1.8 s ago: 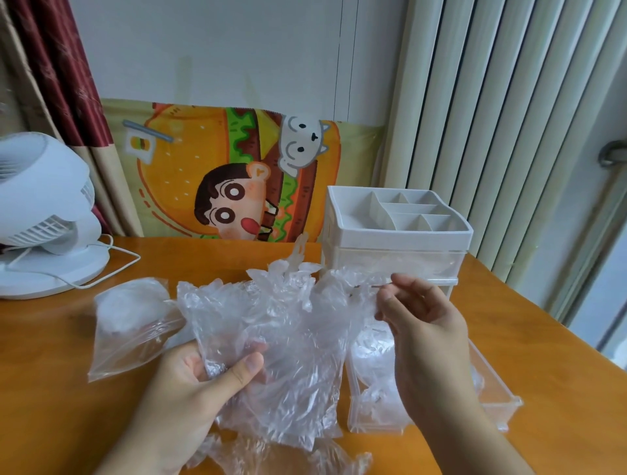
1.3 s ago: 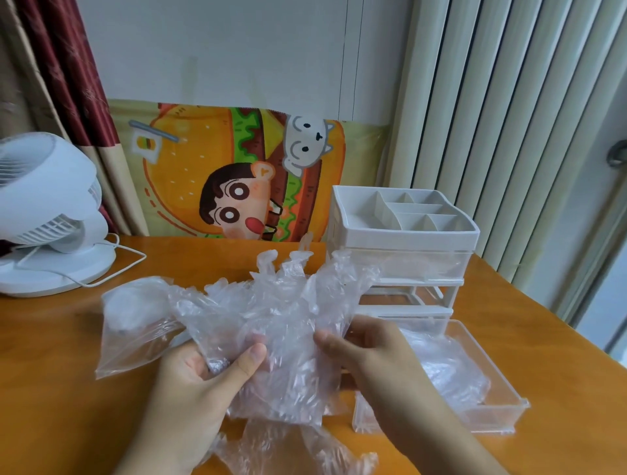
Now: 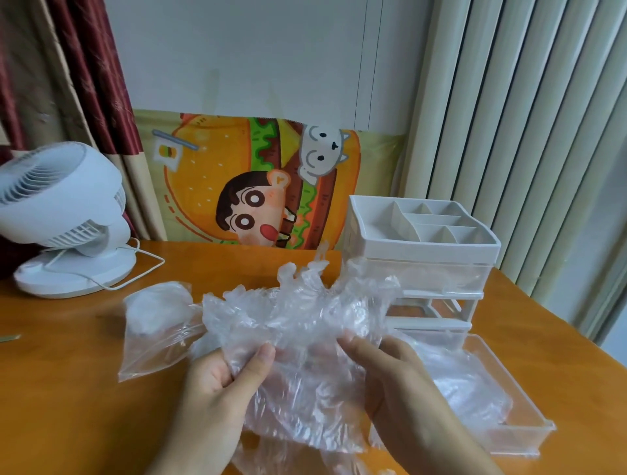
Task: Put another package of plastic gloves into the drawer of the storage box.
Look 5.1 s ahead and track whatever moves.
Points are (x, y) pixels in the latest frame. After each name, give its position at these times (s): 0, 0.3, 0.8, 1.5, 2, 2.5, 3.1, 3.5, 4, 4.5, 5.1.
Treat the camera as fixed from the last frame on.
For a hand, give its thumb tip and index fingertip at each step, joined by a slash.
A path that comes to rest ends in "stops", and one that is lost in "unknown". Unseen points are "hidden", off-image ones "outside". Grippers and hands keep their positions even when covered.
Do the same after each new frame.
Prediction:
thin stack of clear plastic gloves: (304, 357) (308, 361) (293, 378) (272, 380) (277, 380) (266, 390) stops
left hand: (282, 337)/(288, 347) (293, 361)/(298, 359) (287, 415)/(265, 319) (220, 337)/(222, 302) (209, 319)/(229, 315) (235, 341)/(229, 317) (224, 350)/(232, 323) (209, 322)/(220, 311) (216, 326)/(220, 318) (240, 339)/(226, 305) (210, 334)/(218, 297)
right hand: (334, 344)/(328, 359) (308, 364)/(321, 375) (308, 383)/(319, 402) (294, 405)/(318, 415) (298, 401)/(313, 399) (290, 424)/(297, 428) (293, 417)/(304, 421) (290, 422)/(304, 408) (288, 423)/(301, 419) (289, 421)/(303, 407) (287, 424)/(297, 401)

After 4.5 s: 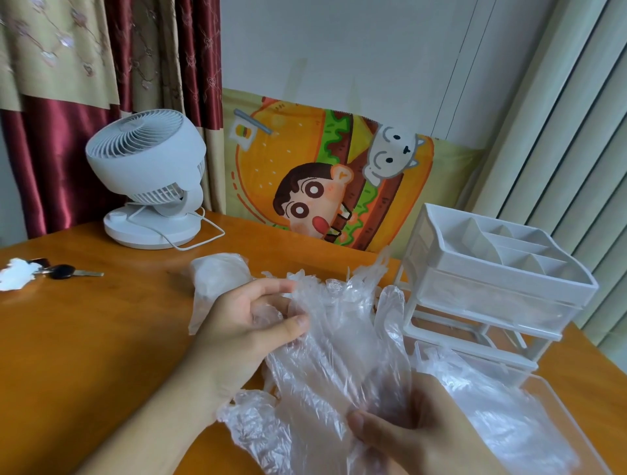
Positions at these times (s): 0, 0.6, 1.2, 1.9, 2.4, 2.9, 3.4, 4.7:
thin stack of clear plastic gloves: (336, 380) (336, 380) (340, 375) (393, 356) (350, 312) (493, 384) (543, 426) (515, 424)
left hand: (312, 322)/(300, 287) (288, 311)/(296, 277) (310, 325)/(313, 318) (295, 284)/(327, 330) (355, 326)/(337, 346) (439, 400)/(407, 352) (529, 427)/(496, 379) (505, 461)/(461, 408)
right hand: (352, 414)/(362, 404) (350, 416)/(357, 396) (352, 408)/(358, 396) (393, 362)/(418, 389) (405, 338)/(365, 344) (523, 371)/(523, 385) (547, 397)/(538, 401) (512, 454)/(504, 394)

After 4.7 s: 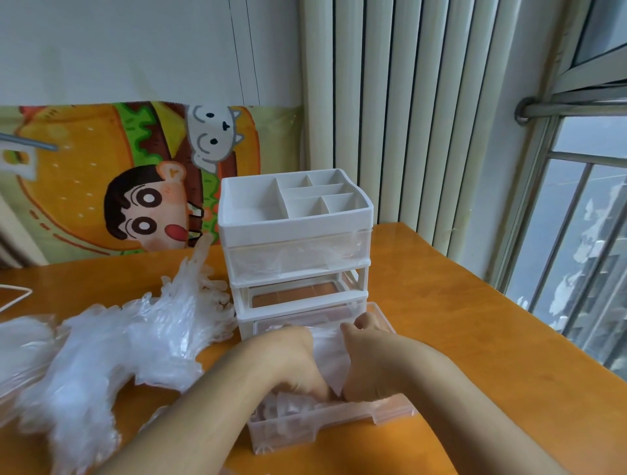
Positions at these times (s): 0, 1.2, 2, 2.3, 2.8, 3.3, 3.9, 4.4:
thin stack of clear plastic gloves: (328, 367) (302, 375) (302, 375) (302, 375) hidden hidden hidden hidden
single clear plastic glove: (154, 419) (154, 419) (126, 446) (164, 397) (181, 374) (200, 372) (210, 367) (229, 360)
left hand: (335, 402)/(301, 369) (269, 350)/(274, 345) (98, 402)/(125, 391) (95, 368)/(132, 360) (102, 363)/(107, 371) (87, 383)/(117, 364) (108, 368)/(125, 388) (145, 415)/(177, 416)
right hand: (349, 389)/(346, 333) (360, 327)/(334, 315) (110, 445)/(111, 380) (159, 396)/(177, 397) (220, 357)/(250, 371) (213, 341)/(228, 370) (236, 321)/(238, 347) (246, 314)/(243, 341)

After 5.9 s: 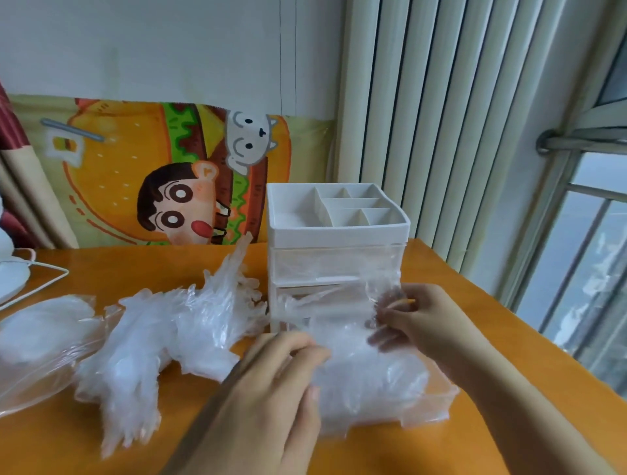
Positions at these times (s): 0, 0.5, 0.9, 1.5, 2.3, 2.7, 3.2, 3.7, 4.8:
single clear plastic glove: (338, 333) (375, 360) (376, 367) (353, 376) (339, 385) (339, 385) hidden hidden hidden
thick bunch of clear plastic gloves: (214, 318) (214, 318) (214, 318) (214, 318) (214, 318) (217, 324) (208, 325) (202, 324) (214, 366)
left hand: (314, 398)/(339, 362) (387, 381)/(346, 316) (362, 401)/(339, 323) (354, 374)/(344, 324) (325, 343)/(344, 308) (161, 415)/(211, 368) (192, 360)/(194, 342) (188, 338)/(205, 333) (153, 324)/(175, 334)
right hand: (384, 311)/(382, 313) (402, 332)/(404, 332) (414, 346)/(401, 310) (355, 407)/(329, 328) (377, 353)/(347, 332) (351, 345)/(315, 344) (211, 356)/(210, 357) (180, 422)/(170, 382) (222, 356)/(232, 377)

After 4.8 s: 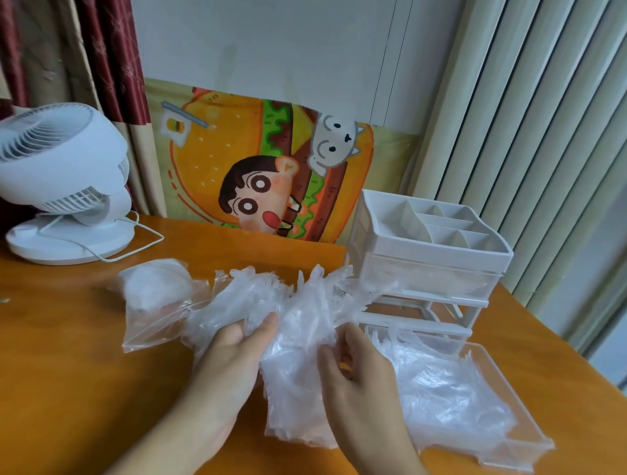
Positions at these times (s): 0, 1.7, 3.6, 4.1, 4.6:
thick bunch of clear plastic gloves: (306, 353) (343, 348) (311, 356) (319, 364) (304, 365)
left hand: (274, 303)/(274, 315) (362, 377)/(328, 353) (319, 332)/(334, 313) (323, 334)/(327, 332) (296, 322)/(315, 380)
right hand: (322, 346)/(333, 368) (377, 316)/(365, 327) (333, 333)/(321, 360) (347, 317)/(341, 378) (298, 351)/(297, 354)

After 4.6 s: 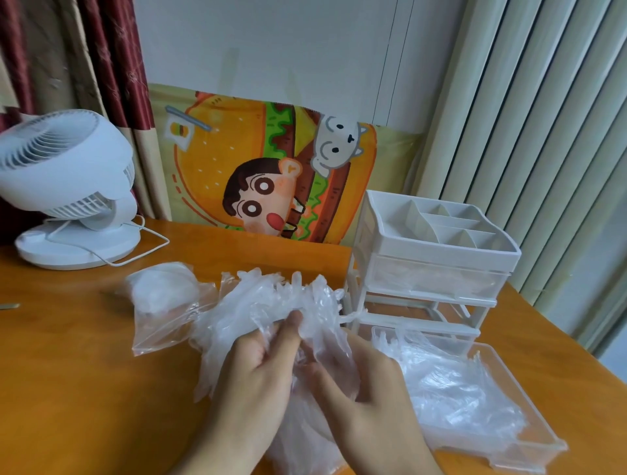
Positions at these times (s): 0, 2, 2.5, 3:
thick bunch of clear plastic gloves: (312, 367) (320, 352) (313, 345) (306, 340)
left hand: (304, 325)/(324, 383) (336, 393)/(329, 387) unknown
right hand: (306, 353)/(305, 356) (317, 349)/(312, 330) (297, 383)/(321, 290) (319, 370)/(319, 366)

